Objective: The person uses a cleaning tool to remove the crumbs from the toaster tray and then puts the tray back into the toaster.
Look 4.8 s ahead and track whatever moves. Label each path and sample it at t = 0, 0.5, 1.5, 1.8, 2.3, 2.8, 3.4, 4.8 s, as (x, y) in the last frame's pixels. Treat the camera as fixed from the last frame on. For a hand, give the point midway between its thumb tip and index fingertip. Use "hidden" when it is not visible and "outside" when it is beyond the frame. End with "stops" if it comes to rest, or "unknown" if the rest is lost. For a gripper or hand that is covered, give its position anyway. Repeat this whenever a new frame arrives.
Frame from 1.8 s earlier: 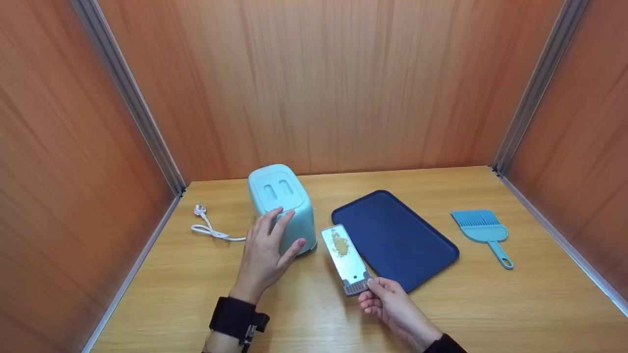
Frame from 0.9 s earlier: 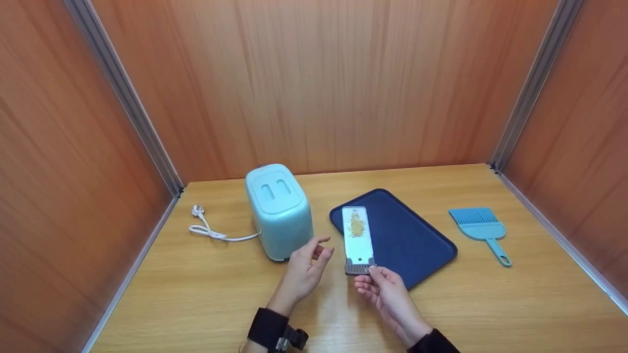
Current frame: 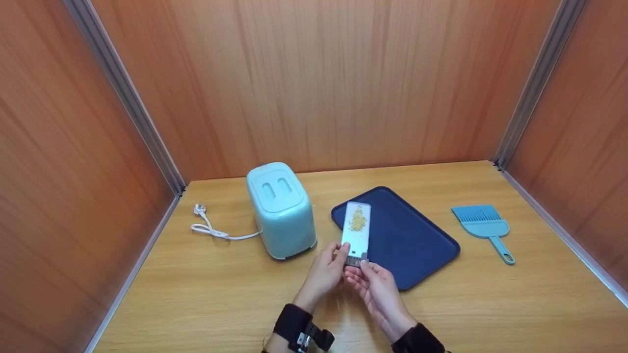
left hand: (345, 248) (342, 243) (341, 244) (340, 241) (342, 241) (338, 239) (335, 232) (334, 235)
right hand: (354, 263) (348, 265) (347, 263) (347, 262) (348, 261) (344, 260) (391, 250) (509, 248)

